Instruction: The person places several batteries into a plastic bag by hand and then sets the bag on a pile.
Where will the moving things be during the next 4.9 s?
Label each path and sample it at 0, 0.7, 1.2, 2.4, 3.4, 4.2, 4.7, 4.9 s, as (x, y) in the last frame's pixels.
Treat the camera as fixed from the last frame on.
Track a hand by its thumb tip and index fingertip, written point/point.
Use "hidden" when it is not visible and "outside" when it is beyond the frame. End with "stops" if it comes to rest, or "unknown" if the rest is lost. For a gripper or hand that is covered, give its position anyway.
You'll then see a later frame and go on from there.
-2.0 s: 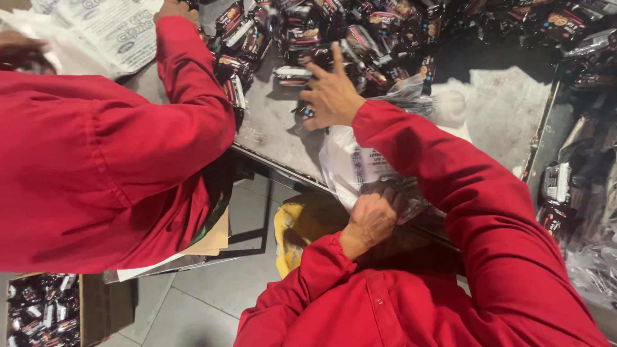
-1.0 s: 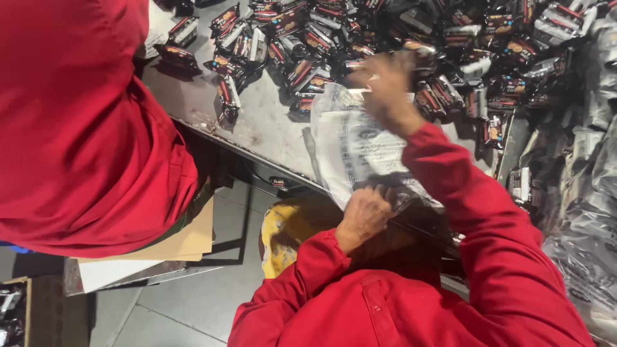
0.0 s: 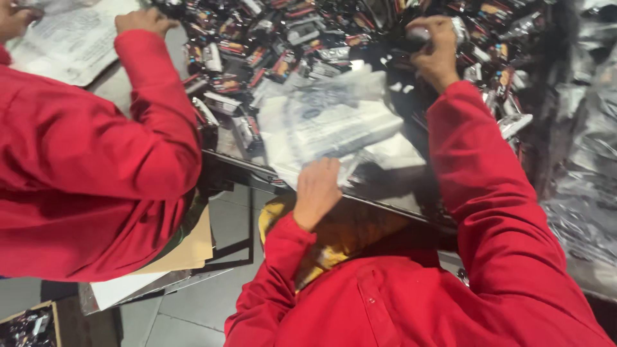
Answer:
clear printed plastic bag: (328, 123) (325, 131) (336, 135) (345, 123) (336, 141) (337, 137) (333, 146) (338, 140)
bunch of black wrapped packets: hidden (463, 187) (497, 212) (484, 184) (417, 167) (425, 165) (414, 172) (462, 216)
left hand: (335, 182)/(335, 170) (350, 166)/(353, 157) (341, 198)/(354, 174) (358, 158)/(358, 157) (376, 197)/(369, 196) (363, 212)/(363, 209) (340, 217)/(340, 207) (339, 209)/(340, 186)
right hand: (419, 57)/(412, 30) (409, 196)/(405, 171) (440, 210)/(461, 186) (439, 199)/(429, 169) (380, 182)/(367, 157) (381, 186)/(369, 160) (382, 182)/(372, 155) (418, 214)/(388, 196)

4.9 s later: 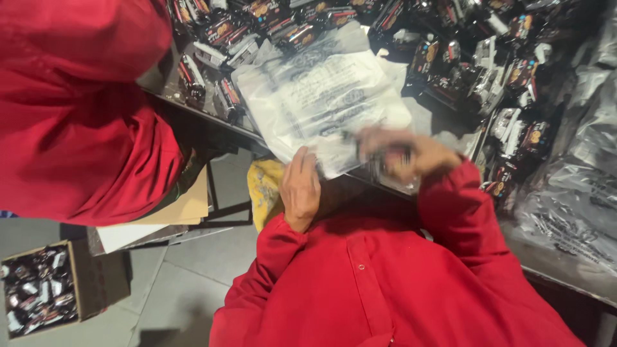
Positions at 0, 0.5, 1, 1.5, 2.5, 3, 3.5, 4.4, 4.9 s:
clear printed plastic bag: (316, 101) (318, 101) (329, 103) (335, 103) (333, 105) (329, 98) (326, 99) (332, 97) (331, 96)
bunch of black wrapped packets: (386, 156) (331, 112) (359, 56) stops
bunch of black wrapped packets: hidden hidden hidden (456, 110) (442, 148) (296, 93) stops
bunch of black wrapped packets: hidden hidden hidden (416, 72) (416, 72) (416, 72) (412, 71) (441, 98) (376, 111)
left hand: (312, 172)/(314, 148) (330, 172)/(346, 140) (329, 167)/(343, 137) (331, 164)/(345, 139) (326, 167)/(338, 140) (327, 172)/(346, 136) (312, 155)/(319, 126) (321, 161)/(329, 123) (327, 178)/(351, 144)
right hand: (386, 181)/(359, 161) (340, 157)/(329, 135) (361, 137)/(363, 115) (421, 134)/(439, 111) (432, 175)/(429, 146) (292, 136)/(283, 108) (404, 84)/(407, 45) (423, 122)/(429, 93) (347, 126)/(359, 96)

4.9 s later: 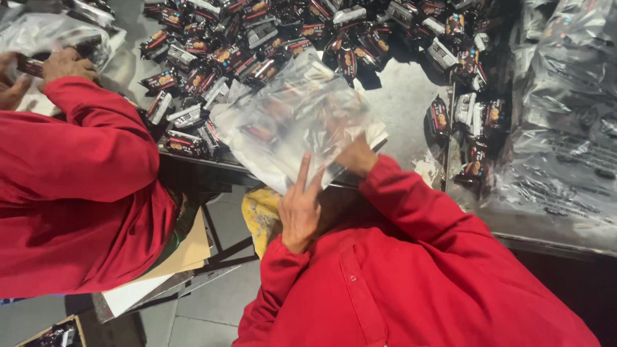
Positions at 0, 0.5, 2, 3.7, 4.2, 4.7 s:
clear printed plastic bag: (294, 123) (304, 130) (305, 138) hidden hidden hidden
bunch of black wrapped packets: (287, 94) (287, 94) (294, 123) hidden hidden hidden
bunch of black wrapped packets: (258, 132) (258, 132) (262, 156) hidden hidden hidden
bunch of black wrapped packets: (339, 128) (352, 146) hidden hidden hidden hidden
bunch of black wrapped packets: (355, 56) (355, 56) (323, 185) hidden hidden hidden
black wrapped packet: (438, 118) (438, 118) (438, 118) (438, 118) (407, 161) (384, 114)
clear printed plastic bag: hidden hidden hidden (309, 134) (305, 143) (297, 142)
left hand: (308, 200)/(321, 164) (306, 195)/(315, 171) (326, 211)/(341, 190) (310, 207)/(317, 194) (320, 200)/(312, 193) (313, 182)/(306, 183)
right hand: (317, 147)/(322, 116) (360, 97)/(363, 85) (320, 198)/(314, 162) unknown

